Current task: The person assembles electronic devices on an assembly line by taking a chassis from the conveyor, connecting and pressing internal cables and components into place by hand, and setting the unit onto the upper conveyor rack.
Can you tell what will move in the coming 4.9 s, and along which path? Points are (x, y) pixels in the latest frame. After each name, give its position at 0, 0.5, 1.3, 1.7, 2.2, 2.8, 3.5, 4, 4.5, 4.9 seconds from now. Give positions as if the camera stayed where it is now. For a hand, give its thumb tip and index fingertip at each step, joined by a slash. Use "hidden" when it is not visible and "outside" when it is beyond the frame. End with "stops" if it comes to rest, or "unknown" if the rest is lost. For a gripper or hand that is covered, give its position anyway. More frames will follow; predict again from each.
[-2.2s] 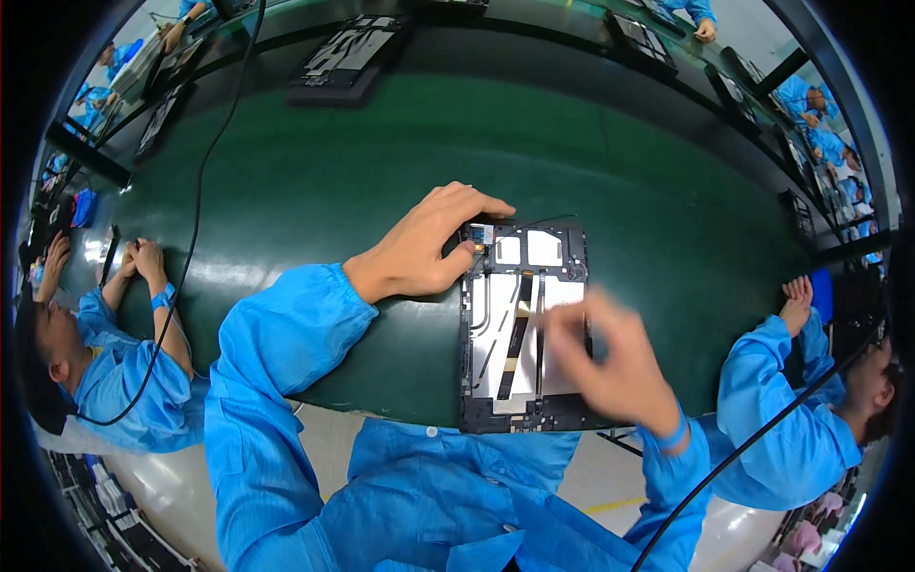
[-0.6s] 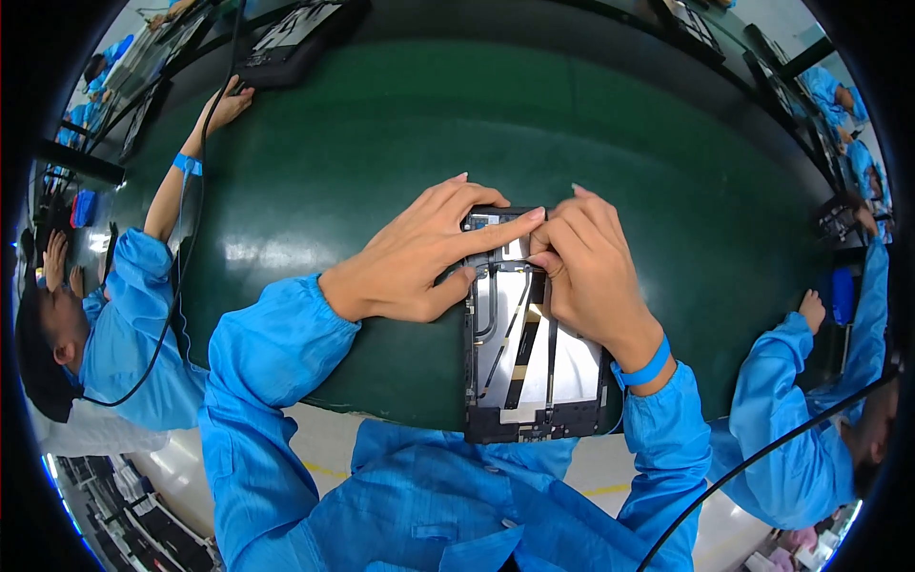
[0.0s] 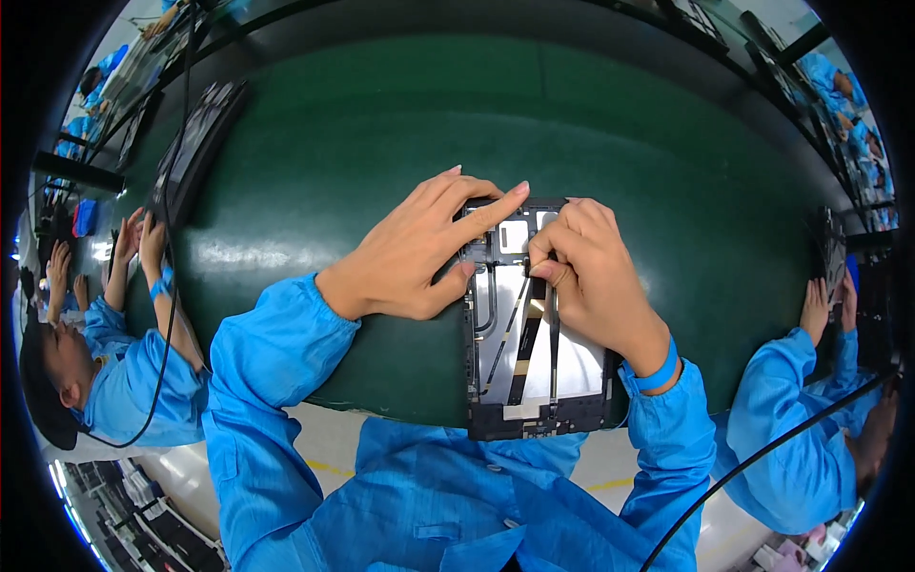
left hand: (459, 270)/(521, 197) (434, 275)/(466, 250) (442, 303)/(461, 286) (447, 308)/(467, 285) (457, 316)/(468, 287) (469, 306)/(478, 273) (468, 313)/(545, 323) (465, 305)/(469, 310) (483, 309)/(518, 309) (525, 309)/(556, 279)
right hand: (544, 264)/(549, 269) (550, 286)/(544, 286) (549, 296)/(544, 294) (547, 292)/(542, 289) (558, 294)/(547, 282) (566, 272)/(564, 264) (591, 274)/(590, 253) (589, 274)/(580, 252) (592, 277)/(579, 251) (588, 273)/(571, 243)

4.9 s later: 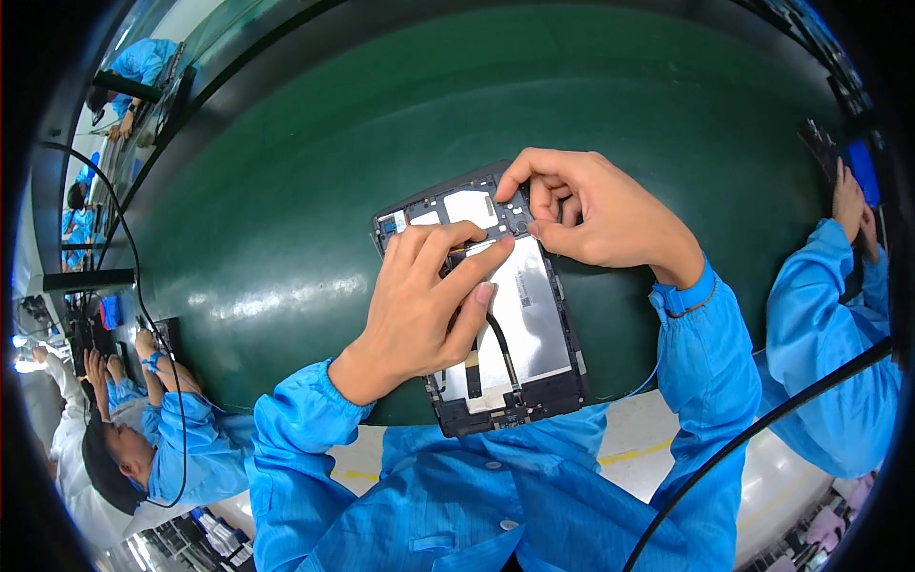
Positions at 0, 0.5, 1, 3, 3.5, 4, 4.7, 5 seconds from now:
open tablet chassis with flex cables: (486, 303) (486, 300) (480, 302) (458, 297) (459, 305) (404, 314) (216, 94) (216, 94)
left hand: (476, 288)/(503, 247) (476, 285)/(493, 245) (498, 295)/(505, 244) (496, 292)/(510, 250) (467, 310)/(493, 285) (534, 425)/(571, 401) (328, 158)/(339, 139) (331, 153)/(346, 139)
right hand: (540, 230)/(512, 203) (534, 229)/(499, 200) (480, 209)/(481, 187) (525, 232)/(485, 172) (520, 233)/(491, 188) (508, 217)/(486, 160) (531, 170)/(506, 102) (524, 168)/(494, 109)

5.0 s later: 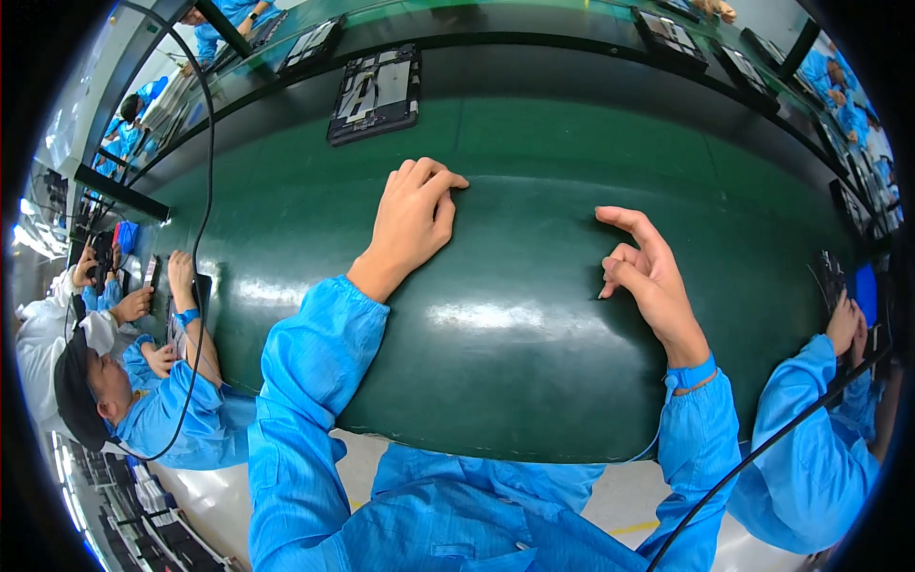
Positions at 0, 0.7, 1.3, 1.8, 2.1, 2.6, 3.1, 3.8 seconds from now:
open tablet chassis with flex cables: (831, 283) (831, 283) (831, 283) (831, 283) (831, 283) (831, 283) (831, 283) (750, 190)
left hand: (441, 192)/(459, 185) (457, 187)/(472, 180) (465, 189)/(482, 182) (484, 192)/(500, 186) (484, 198)/(499, 191) (487, 199)/(502, 195) (486, 202)/(501, 197) (497, 203)/(512, 197)
right hand: (609, 266)/(597, 210) (603, 258)/(593, 226) (682, 235)/(658, 240) (675, 277)/(683, 259) (748, 227)/(740, 211) (813, 230)/(775, 204) (801, 193)/(784, 181) (752, 227)/(720, 190)

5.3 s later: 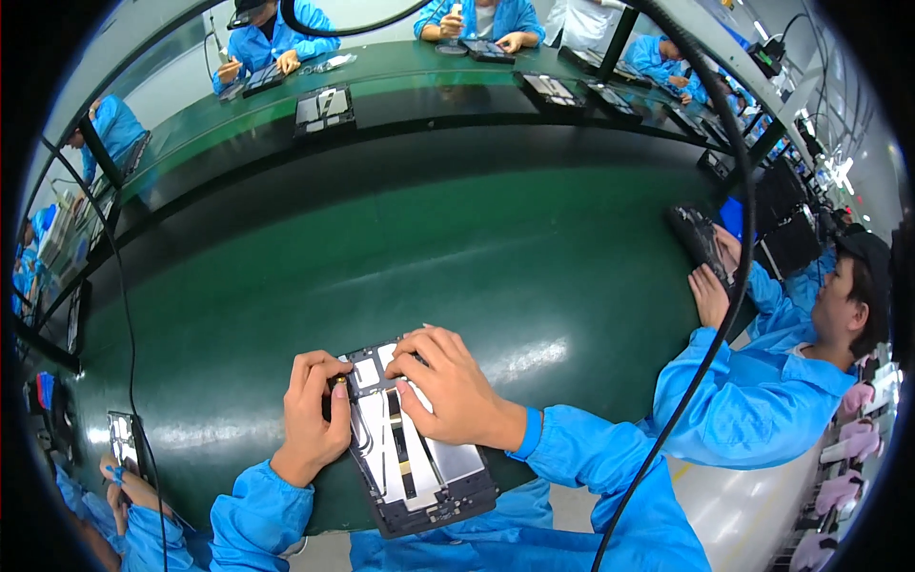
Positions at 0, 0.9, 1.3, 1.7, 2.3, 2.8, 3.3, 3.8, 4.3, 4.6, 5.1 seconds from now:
open tablet chassis with flex cables: (415, 436) (376, 442) (365, 448) (367, 450) (363, 458) (366, 457) (369, 461) (368, 459) (367, 462) (369, 458) (364, 453)
left hand: (334, 385)/(343, 369) (341, 427)/(363, 364) (333, 436)/(363, 363) (336, 429)/(364, 355) (335, 428)/(364, 357) (338, 431)/(368, 364) (338, 433)/(370, 365) (335, 433)/(373, 370) (333, 431)/(367, 362) (337, 430)/(367, 358) (334, 425)/(372, 366)
right hand: (403, 388)/(396, 374) (426, 386)/(426, 380) (438, 405)/(437, 386) (440, 399)/(444, 389) (434, 401)/(433, 395) (444, 409)/(437, 396) (436, 396)/(434, 390) (428, 403)/(427, 397) (418, 390)/(424, 383) stops

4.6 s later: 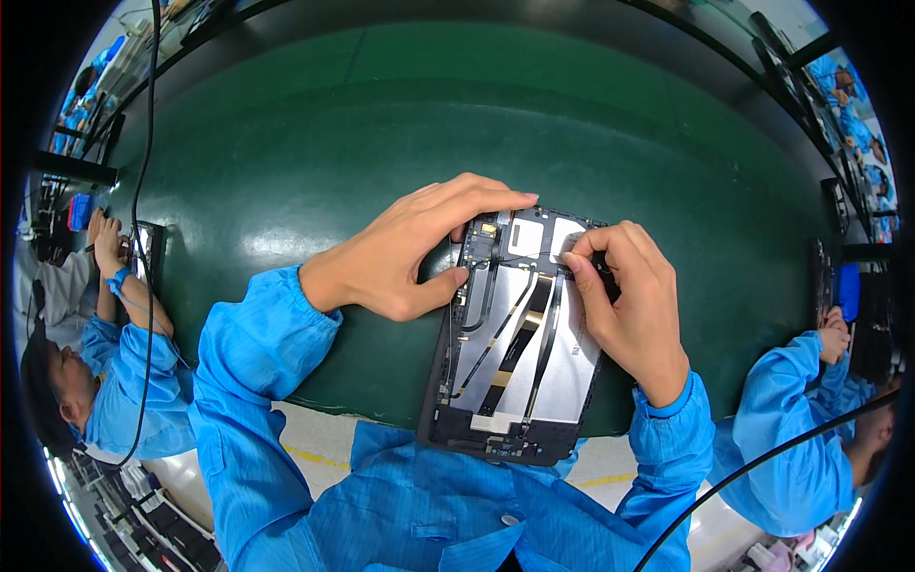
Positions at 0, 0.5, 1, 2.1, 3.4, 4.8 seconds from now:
left hand: (448, 279)/(531, 201) (442, 272)/(530, 214) (443, 272)/(528, 193) (443, 242)/(470, 224) (461, 291)/(466, 268) (510, 330)/(472, 311)
right hand: (572, 261)/(585, 257) (566, 260)/(579, 256) (586, 267)/(596, 263) (595, 305)/(595, 283) (598, 305)/(596, 285) (601, 287)/(599, 263)

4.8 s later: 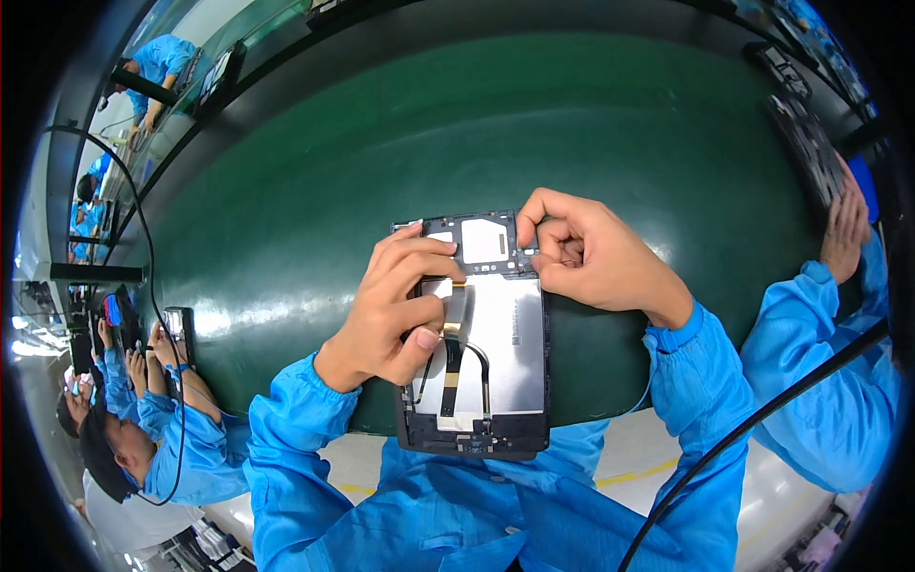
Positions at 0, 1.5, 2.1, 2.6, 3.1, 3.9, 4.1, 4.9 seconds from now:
left hand: (444, 336)/(424, 327) (508, 346)/(509, 285) (507, 342)/(514, 285) (505, 337)/(512, 284) (507, 334)/(515, 284) (373, 275)/(373, 259) (399, 253)/(389, 235) (402, 258)/(390, 230)
right hand: (542, 272)/(530, 249) (523, 243)/(514, 212) (507, 240)/(497, 211) (539, 271)/(490, 209) (542, 273)/(492, 211) (539, 271)/(486, 215) (545, 273)/(493, 215) (553, 268)/(502, 212)

